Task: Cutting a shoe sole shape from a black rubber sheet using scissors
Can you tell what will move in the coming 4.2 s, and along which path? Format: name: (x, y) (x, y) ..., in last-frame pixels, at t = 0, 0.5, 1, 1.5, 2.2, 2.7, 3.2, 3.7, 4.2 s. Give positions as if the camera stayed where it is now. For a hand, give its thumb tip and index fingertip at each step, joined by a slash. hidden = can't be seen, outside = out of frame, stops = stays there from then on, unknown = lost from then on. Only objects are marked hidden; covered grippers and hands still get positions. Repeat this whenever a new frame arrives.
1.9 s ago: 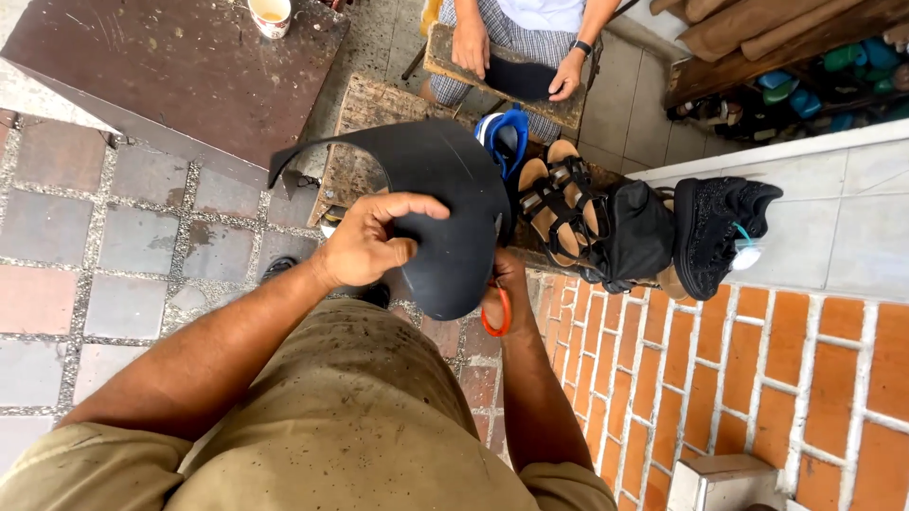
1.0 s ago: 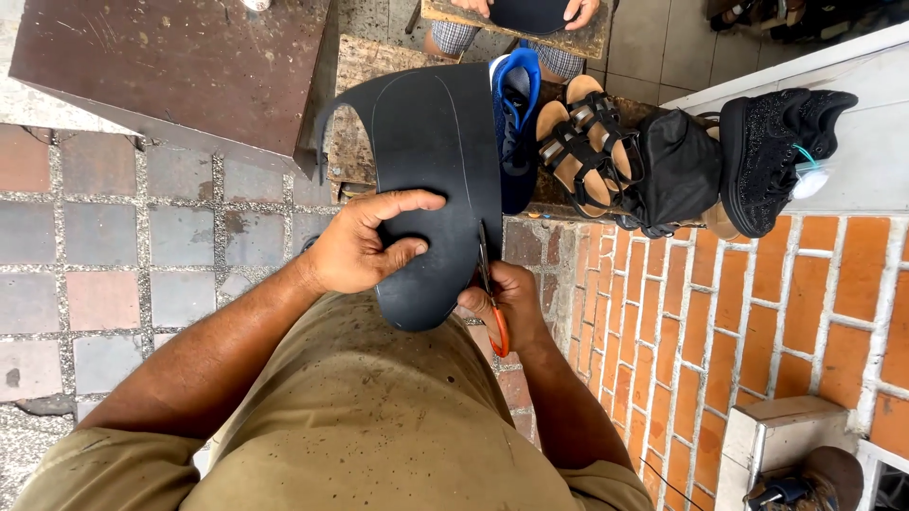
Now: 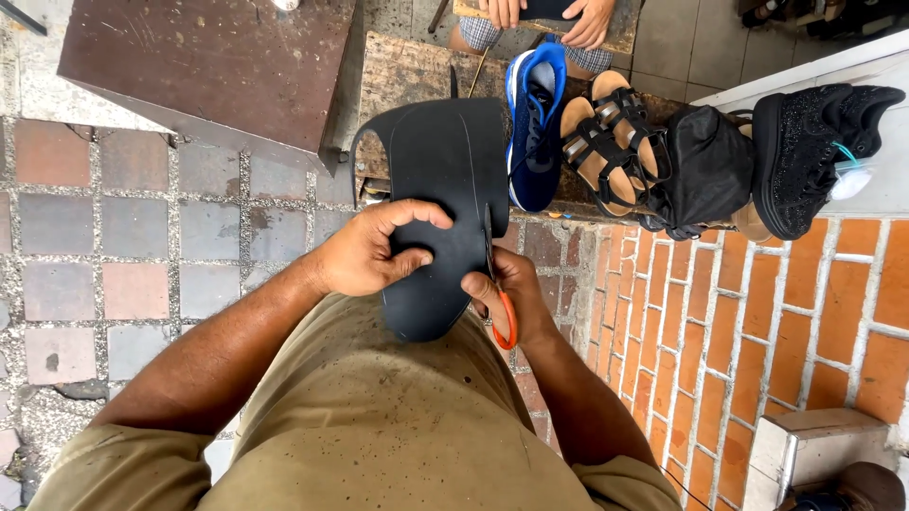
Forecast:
black rubber sole sheet: (438, 206) (457, 197) (218, 52) (197, 24) (306, 84) (394, 166) (406, 188) (428, 181) (417, 179)
orange-handled scissors: (494, 281) (516, 256) (461, 187) (390, 84) outside (491, 184) (419, 209) (502, 183) (486, 170)
left hand: (429, 253)/(445, 222) (399, 248)/(405, 214) (306, 88)/(299, 74) (256, 35)/(250, 23) (254, 111)/(212, 88) (410, 119)/(408, 86) (433, 143)/(436, 111) (437, 133)/(428, 104) (429, 131)/(426, 104)
right hand: (461, 273)/(471, 281) (473, 240)/(482, 249) (441, 197)/(456, 169) (399, 96)/(382, 66) (358, 5)/outside (443, 153)/(462, 127) (433, 227)/(423, 191) (472, 206)/(475, 171) (464, 190)/(466, 161)

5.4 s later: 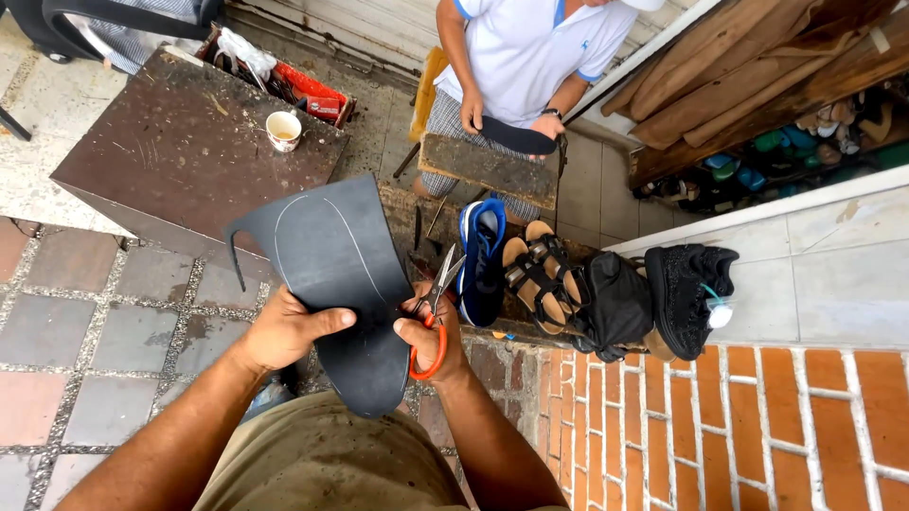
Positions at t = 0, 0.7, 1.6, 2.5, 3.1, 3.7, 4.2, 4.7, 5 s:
black rubber sole sheet: (348, 284) (379, 266) (399, 320) (389, 328) (390, 333) (395, 336) (411, 312) (415, 304) (412, 301)
orange-handled scissors: (432, 312) (449, 385) (448, 385) (446, 375) (443, 360) (442, 356) (453, 338) (459, 325) (461, 309)
left hand: (350, 317)/(351, 277) (388, 275)/(388, 253) (416, 322)/(410, 307) (388, 346)/(401, 324) (388, 344)/(403, 320) (409, 299)/(403, 273) (423, 286)/(416, 254) (425, 282)/(428, 250) (422, 282)/(427, 250)
right hand: (399, 328)/(410, 309) (431, 389)/(429, 376) (422, 373)/(419, 382) (415, 364)/(420, 376) (414, 347)/(417, 357) (413, 343)/(406, 348) (427, 327)/(421, 327) (432, 311)/(426, 303) (432, 296)/(425, 293)

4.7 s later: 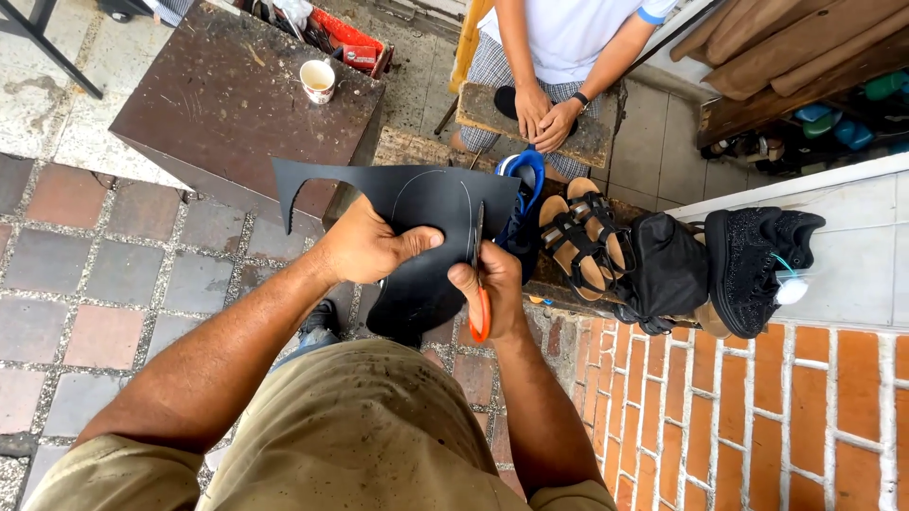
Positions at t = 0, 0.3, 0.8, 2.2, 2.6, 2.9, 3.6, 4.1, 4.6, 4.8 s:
black rubber sole sheet: (429, 253) (427, 250) (398, 240) (431, 191) (431, 191) (458, 188) (324, 134) (303, 126) (306, 117) (307, 115)
orange-handled scissors: (476, 277) (480, 260) (460, 254) (496, 232) (523, 215) (511, 181) (420, 232) (400, 223) (403, 224) (399, 211)
left hand: (441, 230)/(445, 195) (439, 230)/(445, 195) (410, 227)/(424, 195) (456, 192)/(469, 175) (453, 201)/(445, 187) (464, 167)/(450, 130) (373, 172)/(371, 157) (355, 161)/(354, 141) (355, 167)/(360, 153) (362, 176)/(368, 173)
right hand: (447, 260)/(442, 253) (449, 245)/(444, 242) (431, 246)/(438, 247) (471, 228)/(477, 226) (494, 214)/(502, 211) (485, 179)/(487, 164) (405, 226)/(401, 219) (372, 213)/(379, 215) (369, 221)/(381, 222) (353, 204)/(369, 203)

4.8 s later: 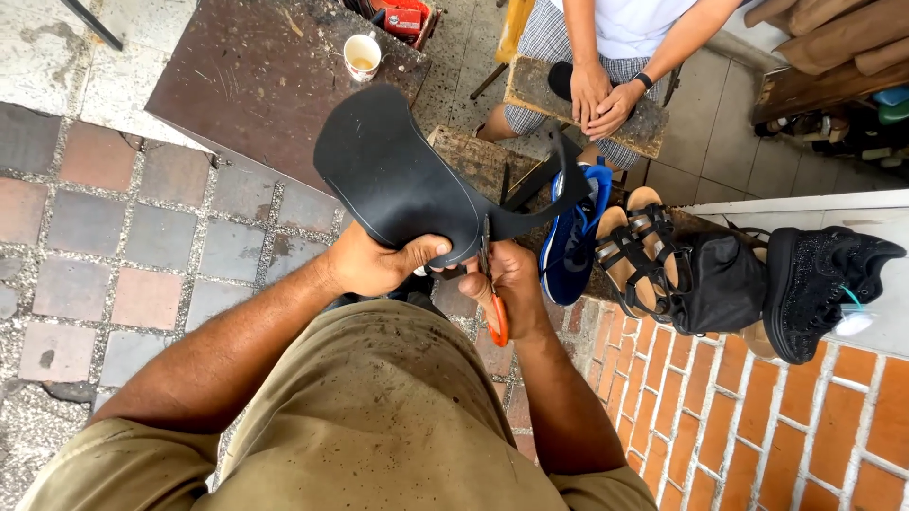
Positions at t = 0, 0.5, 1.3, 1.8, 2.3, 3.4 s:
black rubber sole sheet: (398, 177) (400, 194) (396, 210) (405, 212) (391, 217) (498, 186)
orange-handled scissors: (490, 284) (488, 288) (477, 304) (470, 305) (447, 306) (477, 260)
left hand: (453, 244)/(460, 242) (449, 257)/(455, 258) (418, 281)/(431, 277) (419, 288)/(427, 287) (413, 305)/(402, 325) (489, 246)/(481, 222)
right hand: (444, 276)/(453, 265) (445, 282)/(452, 274) (440, 303)/(448, 299) (438, 303)/(449, 304) (423, 297)/(432, 293) (657, 230)/(683, 213)

